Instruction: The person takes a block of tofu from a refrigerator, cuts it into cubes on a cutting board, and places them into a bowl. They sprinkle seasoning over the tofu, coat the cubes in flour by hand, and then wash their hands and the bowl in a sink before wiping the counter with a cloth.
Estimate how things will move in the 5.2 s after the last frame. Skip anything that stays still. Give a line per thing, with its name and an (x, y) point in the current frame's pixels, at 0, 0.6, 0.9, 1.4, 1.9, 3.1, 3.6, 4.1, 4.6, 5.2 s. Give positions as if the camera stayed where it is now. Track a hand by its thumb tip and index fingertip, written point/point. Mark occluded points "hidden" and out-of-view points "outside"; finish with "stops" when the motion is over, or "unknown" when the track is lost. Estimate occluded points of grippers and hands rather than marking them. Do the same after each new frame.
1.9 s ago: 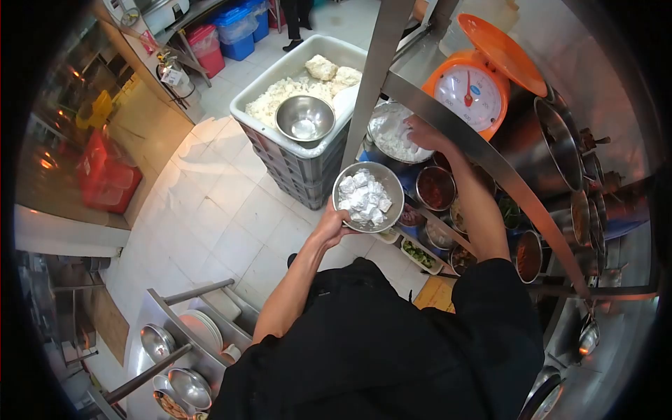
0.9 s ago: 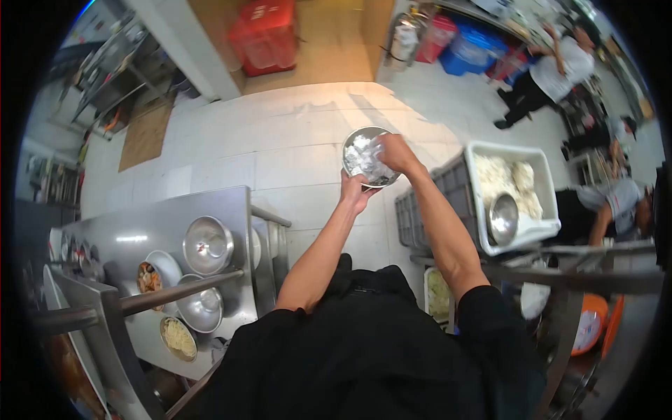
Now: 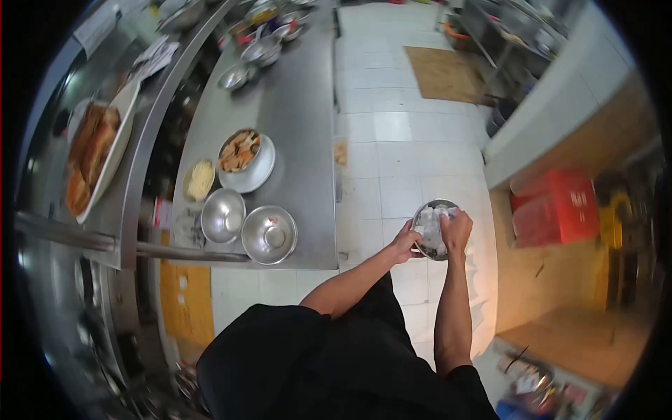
steel bowl of floured tofu cubes: (437, 229) (456, 97) (427, 61) outside (255, 3) (256, 13) stops
empty steel bowl: hidden hidden (274, 2) (274, 2) (274, 2) outside (316, 4) stops
empty steel bowl: hidden outside outside outside outside outside outside outside outside (353, 16)
left hand: (421, 242)/(420, 222) (442, 105)/(441, 102) (414, 67)/(413, 66) outside (260, 4)/(260, 7) outside (304, 5)/(302, 7) (298, 4)/(292, 9) outside (346, 17)/(345, 18)
right hand: (445, 215)/(453, 214) (493, 89)/(492, 91) (490, 83)/(487, 83) (442, 23)/(441, 24) (434, 26)/(431, 27) (399, 12)/(397, 11) (406, 25)/(405, 25) (412, 24)/(412, 23) (417, 32)/(417, 32) (423, 33)/(421, 32)

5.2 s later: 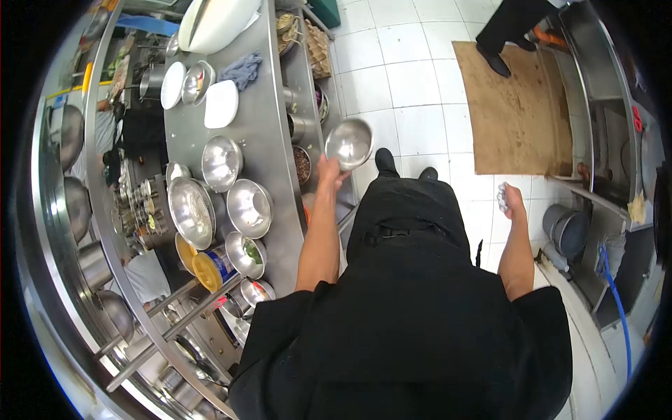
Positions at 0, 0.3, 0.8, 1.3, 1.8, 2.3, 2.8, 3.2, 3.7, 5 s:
empty steel bowl: (349, 144) (306, 165) hidden hidden hidden hidden hidden hidden hidden hidden
empty steel mixing bowl: (222, 163) (222, 163) (222, 163) (162, 169) (205, 217) (212, 183) (273, 85) (420, 17) (535, 27) hidden
left hand: (334, 159)/(332, 151) (306, 176)/(313, 172) (199, 165)/(189, 162) (190, 161)/(187, 156) (225, 202)/(222, 197) (229, 181)/(226, 178) (268, 80)/(270, 73) (393, 24)/(397, 12) (494, 29)/(497, 25) unknown
right hand: (504, 181)/(500, 189) (506, 185)/(503, 195) (505, 174)/(501, 181) (509, 175)/(506, 183) (491, 148)/(489, 155) (492, 151)/(490, 157) (523, 163)/(517, 167) (533, 209)/(526, 211) (570, 183)/(567, 180) unknown

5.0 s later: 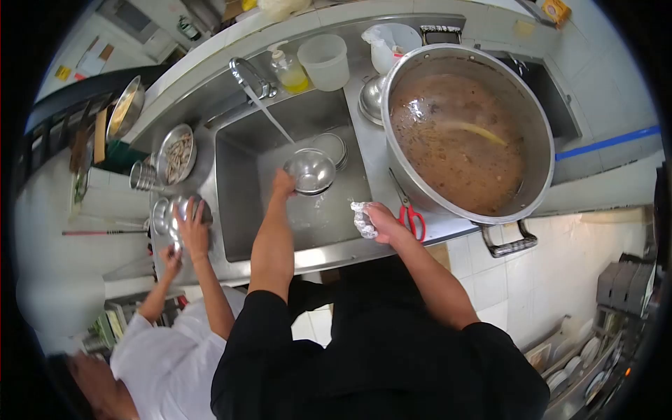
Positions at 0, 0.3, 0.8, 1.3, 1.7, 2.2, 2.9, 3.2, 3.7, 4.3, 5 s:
empty steel mixing bowl: (310, 171) (298, 152) (303, 160) (306, 154) (298, 155) (301, 156) (325, 146) (325, 146) (325, 146) (325, 146) hidden
left hand: (290, 178)/(286, 170) (289, 133)/(287, 128) (281, 153)/(284, 145) (291, 136)/(290, 139) (282, 143)/(279, 146) (287, 137)/(285, 141) (271, 130)/(290, 126) (278, 128)/(290, 125) (273, 116)/(282, 113) (295, 146)/(298, 148) (453, 313)/(451, 312)
right hand: (355, 205)/(357, 212) (318, 166)/(319, 173) (320, 183)/(318, 188) (326, 182)/(324, 188) (326, 184)/(323, 189) (326, 183)/(323, 190) (279, 125)/(278, 127) (282, 127)/(285, 126) (279, 102)/(278, 96) (276, 150)/(281, 138) (457, 350)/(462, 347)

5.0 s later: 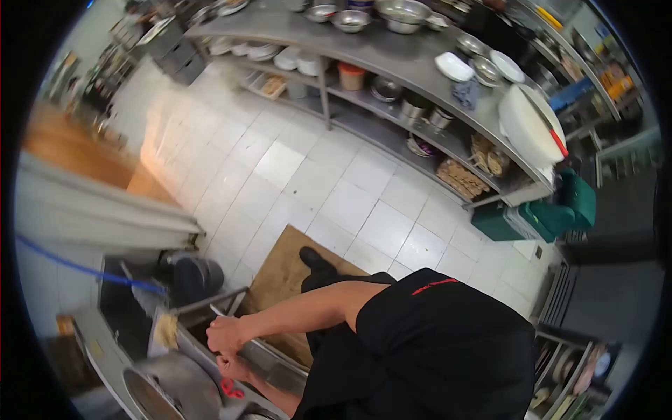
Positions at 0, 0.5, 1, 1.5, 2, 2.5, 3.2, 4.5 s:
white square dish: (454, 67) (454, 67) (454, 67) (438, 56) (403, 40) (366, 49) (321, 47) (468, 67)
blue-grey cloth: (466, 93) (466, 93) (460, 94) (467, 82) (420, 43) (421, 58) (371, 49) (417, 51)
left hand: (228, 351)/(229, 353) (283, 240)/(283, 235) (390, 57)/(388, 60) (420, 53)/(419, 55) (385, 40)/(383, 45) (349, 49)/(350, 54) (301, 49)/(304, 52) (453, 55)/(454, 58)
right hand: (229, 351)/(226, 344) (379, 145)/(372, 134) (459, 92)/(464, 83) (458, 79)/(470, 73) (429, 42)/(429, 38) (411, 59)/(409, 56) (364, 46)/(366, 43) (409, 48)/(414, 46)

